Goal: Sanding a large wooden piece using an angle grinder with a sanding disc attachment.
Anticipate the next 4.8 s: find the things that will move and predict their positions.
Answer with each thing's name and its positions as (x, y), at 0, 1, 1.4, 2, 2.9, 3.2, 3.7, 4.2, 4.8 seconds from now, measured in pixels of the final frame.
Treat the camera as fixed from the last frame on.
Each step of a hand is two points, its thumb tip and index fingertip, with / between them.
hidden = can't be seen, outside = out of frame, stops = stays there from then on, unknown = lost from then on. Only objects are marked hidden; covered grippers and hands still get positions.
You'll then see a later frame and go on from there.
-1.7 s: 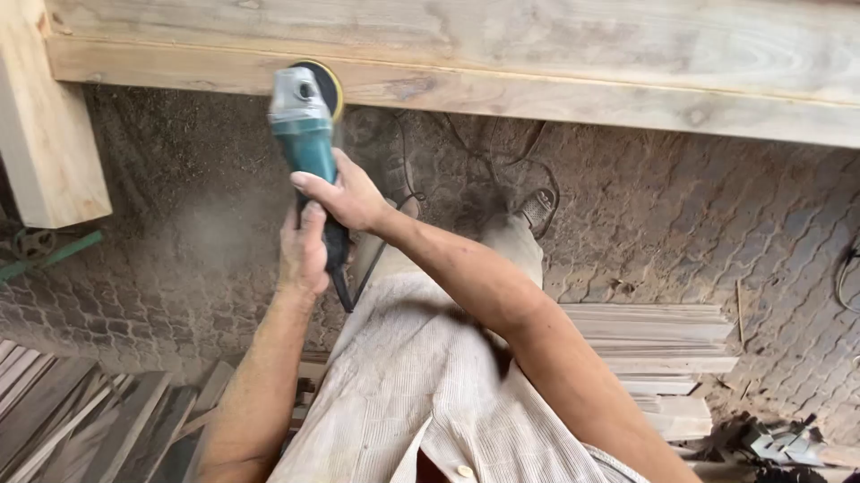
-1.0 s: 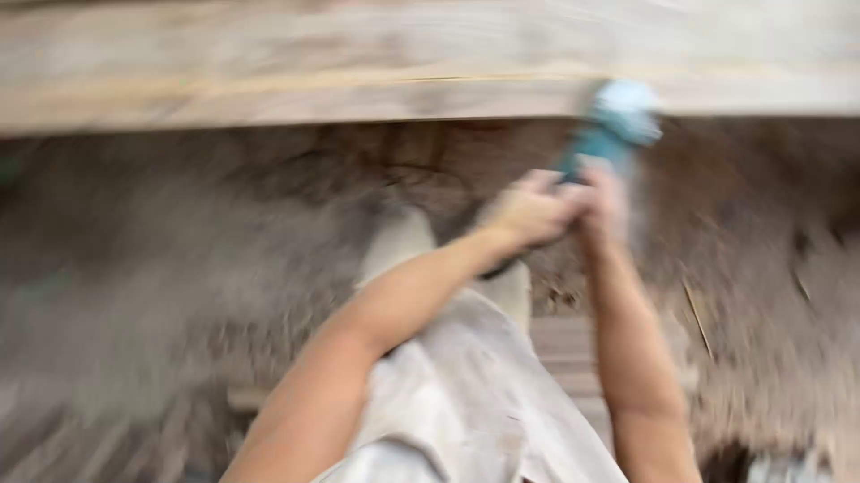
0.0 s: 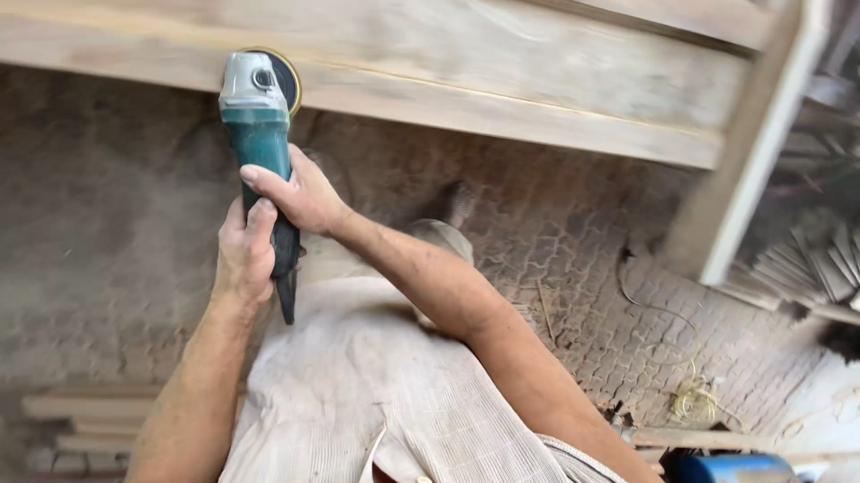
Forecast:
teal angle grinder with sanding disc: (261, 148) (624, 157) (532, 137) (599, 177) (512, 173) (507, 129) (631, 152) (669, 131) (616, 134)
left hand: (265, 196)/(272, 205) (635, 195)/(610, 195) (546, 185)/(531, 192) (617, 214)/(588, 202) (503, 216)/(494, 215) (505, 181)/(498, 186) (620, 195)/(601, 201) (652, 170)/(633, 180) (609, 180)/(584, 190)
right hand: (232, 173)/(257, 167) (604, 163)/(590, 161) (516, 160)/(508, 155) (593, 189)/(583, 182) (503, 186)/(498, 180) (492, 151)/(492, 136) (630, 157)/(617, 165) (665, 131)/(648, 143) (616, 141)/(607, 149)

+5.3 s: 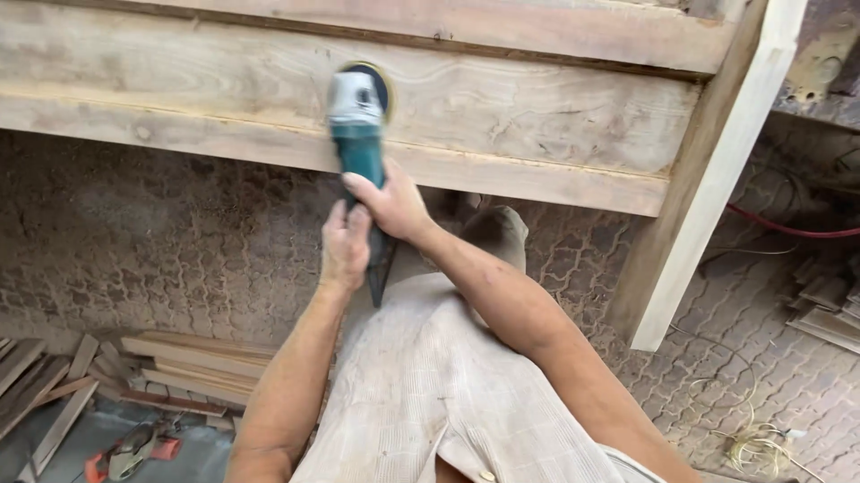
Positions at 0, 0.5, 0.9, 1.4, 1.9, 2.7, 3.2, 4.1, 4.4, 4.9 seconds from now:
teal angle grinder with sanding disc: (360, 158) (566, 158) (371, 125) (389, 119) (289, 98) (40, 89) (235, 87) outside outside outside
left hand: (364, 209)/(370, 211) (545, 200)/(530, 197) (355, 169)/(356, 174) (345, 160)/(347, 153) (278, 150)/(279, 156) (25, 116)/(64, 110) (211, 119)/(235, 119) outside outside outside
right hand: (346, 183)/(358, 176) (562, 182)/(560, 176) (364, 147)/(370, 142) (395, 169)/(391, 145) (288, 116)/(302, 109) (12, 102)/(60, 100) (217, 93)/(238, 90) outside outside outside

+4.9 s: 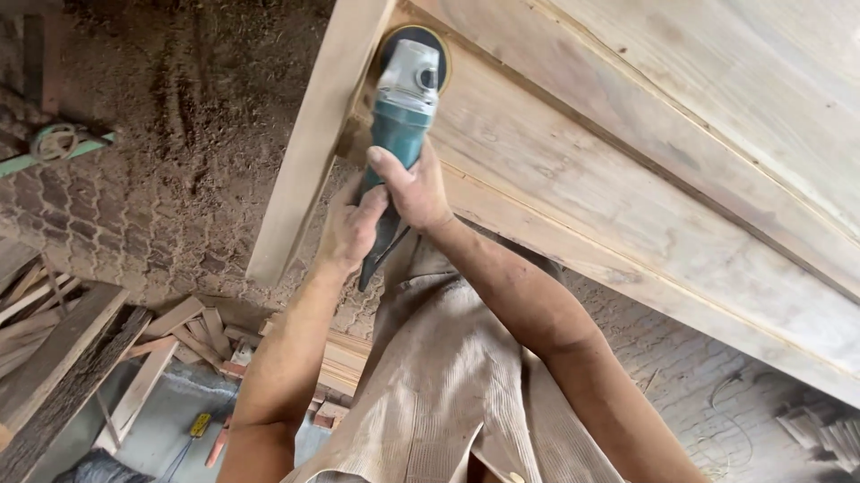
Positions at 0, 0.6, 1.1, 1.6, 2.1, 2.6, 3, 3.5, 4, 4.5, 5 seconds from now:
teal angle grinder with sanding disc: (395, 141) (473, 214) (413, 202) (567, 254) (743, 340) (744, 349) (646, 292) (671, 293) (642, 297) (624, 299) (525, 270)
left hand: (395, 181)/(398, 186) (462, 257)/(458, 253) (407, 243)/(406, 241) (555, 294)/(539, 276) (741, 372)/(708, 350) (738, 381)/(703, 351) (625, 319)/(595, 311) (653, 323)/(628, 314) (611, 323)/(596, 315) (597, 327)/(580, 320) (503, 302)/(487, 293)
right hand: (366, 148)/(384, 144) (451, 222)/(455, 210) (382, 214)/(402, 200) (551, 259)/(557, 246) (735, 339)/(720, 331) (742, 347)/(725, 338) (634, 290)/(631, 287) (659, 291)/(657, 282) (640, 299)/(641, 290) (612, 298)/(615, 294) (506, 269)/(519, 263)

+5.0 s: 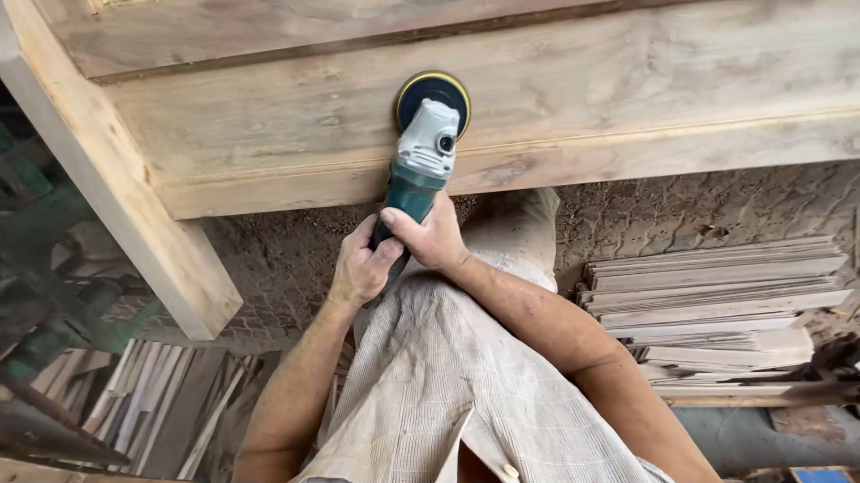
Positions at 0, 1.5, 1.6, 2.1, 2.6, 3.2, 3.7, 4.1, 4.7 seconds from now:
teal angle grinder with sanding disc: (410, 197) (160, 217) (152, 210) (184, 205) (363, 191) (614, 106) (342, 197) (316, 194) (195, 207)
left hand: (408, 240)/(399, 240) (172, 253)/(182, 239) (162, 244)/(178, 230) (209, 237)/(209, 218) (382, 237)/(374, 223) (606, 163)/(571, 170) (359, 242)/(352, 229) (322, 250)/(324, 240) (231, 241)/(239, 228)
right hand: (378, 213)/(399, 196) (129, 252)/(169, 217) (127, 243)/(165, 210) (145, 236)/(189, 202) (343, 218)/(352, 188) (592, 125)/(588, 114) (321, 225)/(324, 205) (285, 221)/(296, 211) (179, 243)/(187, 215)

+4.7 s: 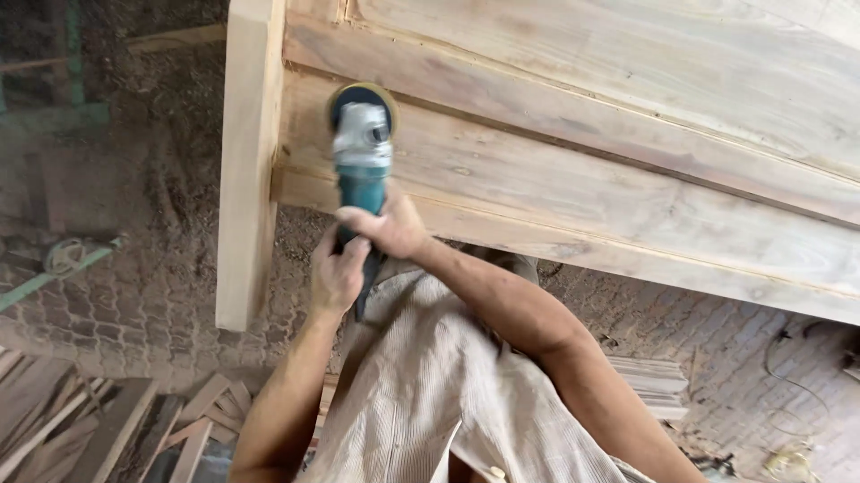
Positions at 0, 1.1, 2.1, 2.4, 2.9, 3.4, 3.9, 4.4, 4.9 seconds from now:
teal angle grinder with sanding disc: (361, 190) (495, 183) (647, 202) (720, 218) outside outside outside outside outside
left hand: (378, 237)/(373, 225) (490, 224)/(476, 206) (642, 245)/(612, 221) (702, 257)/(674, 246) outside outside outside outside outside
right hand: (335, 214)/(346, 192) (489, 194)/(488, 175) (666, 230)/(621, 216) (743, 241)/(700, 220) outside outside outside/(841, 286) outside outside

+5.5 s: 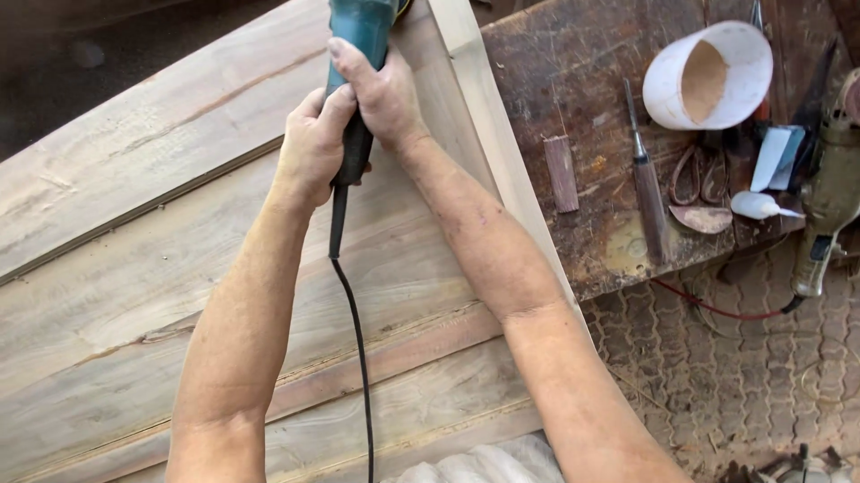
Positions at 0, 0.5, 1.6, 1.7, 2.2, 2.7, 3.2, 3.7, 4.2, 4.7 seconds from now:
teal angle grinder with sanding disc: (359, 32) (461, 205) (519, 339) (513, 314) (514, 320) (446, 228) (287, 225) (428, 115) (241, 125) (5, 275)
left hand: (346, 88)/(360, 107) (444, 244)/(437, 261) (498, 379)/(490, 365) (493, 352)/(489, 343) (496, 356)/(487, 351) (439, 278)/(430, 285) (299, 278)/(315, 271) (432, 164)/(438, 175) (252, 171)/(287, 172) (30, 312)/(73, 298)
right hand: (338, 52)/(342, 61) (436, 215)/(443, 209) (501, 349)/(514, 327) (492, 324)/(506, 302) (494, 329)/(507, 308) (423, 245)/(432, 223) (278, 253)/(294, 239) (431, 131)/(425, 155) (254, 127)/(262, 145) outside/(39, 290)

